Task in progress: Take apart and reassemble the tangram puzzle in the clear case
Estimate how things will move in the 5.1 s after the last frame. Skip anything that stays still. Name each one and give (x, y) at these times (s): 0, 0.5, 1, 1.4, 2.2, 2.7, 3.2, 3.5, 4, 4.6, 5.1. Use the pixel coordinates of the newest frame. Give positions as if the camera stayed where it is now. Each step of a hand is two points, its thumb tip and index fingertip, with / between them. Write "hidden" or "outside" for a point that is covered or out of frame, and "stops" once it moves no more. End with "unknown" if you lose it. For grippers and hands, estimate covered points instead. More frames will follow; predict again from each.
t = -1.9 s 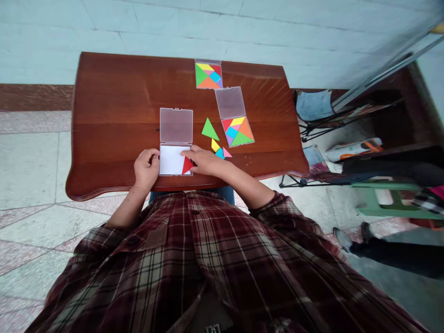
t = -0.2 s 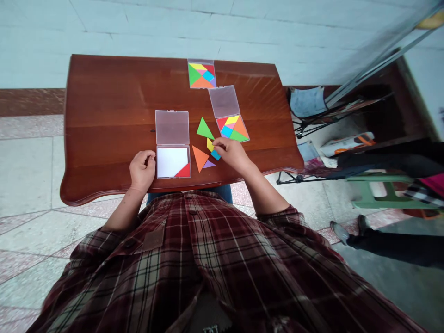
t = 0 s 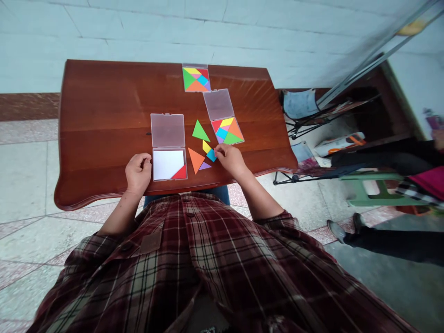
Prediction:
yellow parallelogram piece: (206, 147) (202, 146) (174, 156) (159, 171) (160, 174) (159, 167) (165, 172) (164, 177) stops
left hand: (147, 162)/(152, 161) (148, 161)/(152, 161) (149, 162)/(154, 161) (145, 160)/(149, 159) (146, 161)/(150, 159) (146, 161)/(150, 160) (146, 162)/(150, 160) (153, 163)/(156, 162) stops
right hand: (218, 153)/(214, 153) (203, 151)/(203, 142) (175, 153)/(174, 155) (165, 174)/(161, 172) (170, 176)/(166, 172) (171, 163)/(169, 165) (175, 166)/(171, 165) (172, 172)/(171, 175) (172, 171)/(167, 172) (171, 173)/(167, 175) (170, 172)/(168, 176)

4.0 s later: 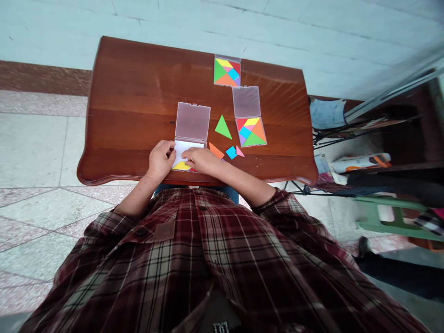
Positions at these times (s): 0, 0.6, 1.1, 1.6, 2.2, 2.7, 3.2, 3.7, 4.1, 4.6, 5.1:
left hand: (173, 154)/(176, 149) (173, 153)/(177, 151) (172, 153)/(176, 150) (168, 152)/(171, 149) (167, 154)/(168, 154) stops
right hand: (188, 162)/(183, 162) (187, 164)/(183, 166) (187, 163)/(183, 166) (188, 165)/(183, 165) (187, 169)/(181, 167) (240, 152)/(239, 149) (234, 151)/(236, 152) (239, 146)/(239, 152) (237, 150)/(237, 151) (235, 150)/(237, 152) (234, 153)/(238, 153)

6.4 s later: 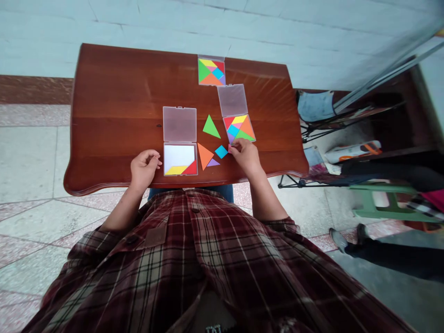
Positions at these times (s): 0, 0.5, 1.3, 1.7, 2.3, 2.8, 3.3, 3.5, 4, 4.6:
large orange triangle piece: (205, 155) (205, 155) (205, 155) (204, 154) (202, 152) (202, 151) (204, 157) (209, 155) (196, 146) (185, 157)
left hand: (156, 158)/(159, 157) (156, 157)/(158, 157) (156, 157)/(158, 156) (157, 157)/(159, 157) (157, 157)/(159, 157) (157, 158)/(159, 157) (157, 158)/(159, 157) (157, 158)/(159, 157) (157, 158)/(159, 157) (177, 160)/(179, 157)
right hand: (230, 148)/(230, 146) (219, 153)/(217, 149) (213, 161)/(209, 157) (207, 162)/(205, 150) (202, 164)/(204, 149) (199, 160)/(204, 149) (203, 157)/(206, 151) (206, 149)/(210, 150) (199, 144)/(204, 146) (184, 159)/(190, 160)

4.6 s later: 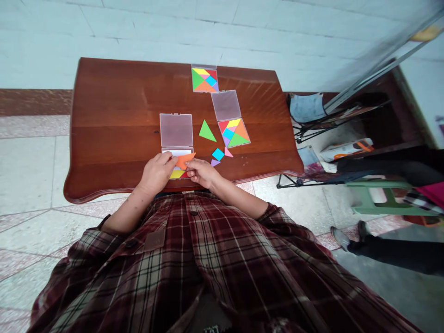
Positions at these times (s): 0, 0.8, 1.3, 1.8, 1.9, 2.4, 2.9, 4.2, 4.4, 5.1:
large orange triangle piece: (184, 161) (182, 155) (180, 155) stops
left hand: (176, 164)/(178, 162) (160, 158)/(164, 155) (163, 158)/(165, 155) (163, 160)/(166, 154) (163, 161)/(167, 154) (164, 160)/(166, 155) (163, 160)/(166, 154) (163, 159)/(165, 154) (161, 159)/(165, 155) (159, 160)/(165, 156)
right hand: (183, 163)/(188, 164) (192, 150)/(197, 154) (192, 150)/(194, 153) (185, 150)/(189, 154) (185, 151)/(190, 153) (194, 149)/(191, 150) (179, 161)/(179, 157) (215, 156)/(216, 146) (216, 156)/(216, 145) (226, 155)/(223, 151)

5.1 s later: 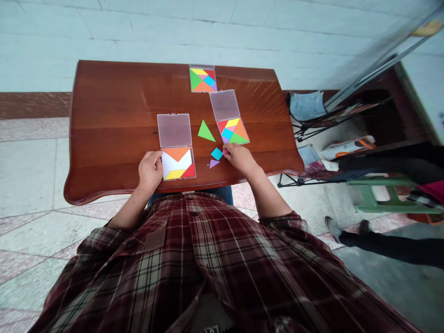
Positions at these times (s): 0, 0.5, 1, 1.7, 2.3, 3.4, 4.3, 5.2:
small pink triangle piece: hidden (224, 150) (209, 148) (190, 155) (191, 154) (188, 153) stops
right hand: (226, 154)/(223, 151) (227, 152)/(224, 150) (211, 147)/(210, 149) (192, 152)/(197, 159) (194, 151)/(196, 160) (194, 155)/(190, 154) (199, 151)/(196, 149) (214, 155)/(218, 150)

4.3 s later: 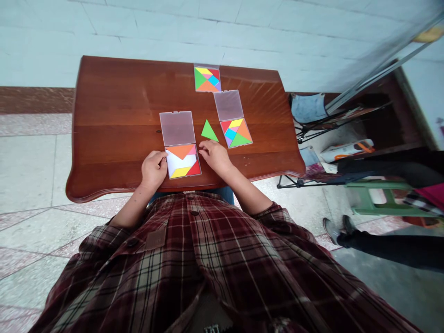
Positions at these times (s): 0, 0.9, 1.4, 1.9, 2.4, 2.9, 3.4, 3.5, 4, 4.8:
large green triangle piece: (208, 131) (208, 131) (205, 127) (210, 127) (182, 152) (175, 158) (173, 161) stops
right hand: (202, 151)/(198, 148) (216, 155)/(221, 150) (199, 134)/(206, 125) (213, 130)/(212, 128) (184, 151)/(180, 144) (179, 156)/(177, 152) (180, 156)/(178, 154) (179, 158)/(177, 155) (181, 157)/(179, 161) (212, 149)/(209, 149)

